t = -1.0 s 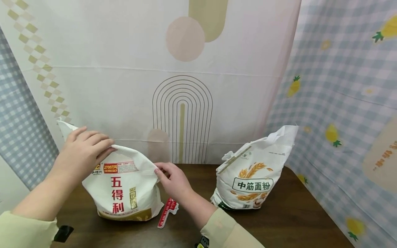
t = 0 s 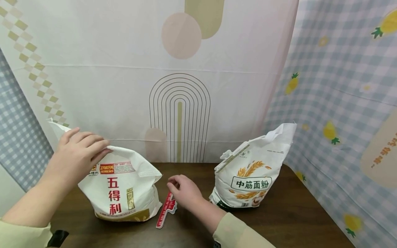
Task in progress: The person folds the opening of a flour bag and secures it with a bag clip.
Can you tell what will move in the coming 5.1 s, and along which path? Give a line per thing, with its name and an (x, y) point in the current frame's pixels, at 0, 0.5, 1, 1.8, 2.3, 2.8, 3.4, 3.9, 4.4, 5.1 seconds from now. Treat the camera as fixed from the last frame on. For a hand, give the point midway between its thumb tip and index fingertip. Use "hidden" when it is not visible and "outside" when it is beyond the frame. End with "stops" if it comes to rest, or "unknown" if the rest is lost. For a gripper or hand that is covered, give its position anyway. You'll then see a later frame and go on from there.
red and white bag clip: (166, 208) (166, 208) (166, 207) (172, 204) (172, 204) (175, 204) (177, 199) (177, 188) (178, 183) (174, 177)
right hand: (169, 183) (175, 203) (173, 207) (176, 198) (176, 199) (179, 196) (181, 193) (182, 183) (183, 179) (179, 175)

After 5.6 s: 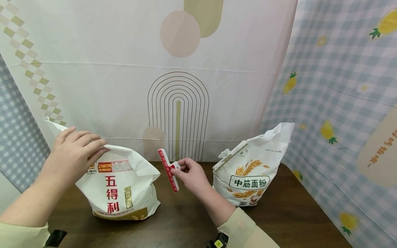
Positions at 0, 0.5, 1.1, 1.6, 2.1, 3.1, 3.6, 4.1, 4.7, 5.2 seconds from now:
red and white bag clip: (169, 169) (165, 163) (165, 147) (159, 149) (151, 153) (146, 155) (140, 157) (135, 158) (131, 157) (130, 158)
right hand: (175, 168) (172, 163) (174, 148) (168, 151) (160, 154) (155, 158) (149, 161) (145, 162) stops

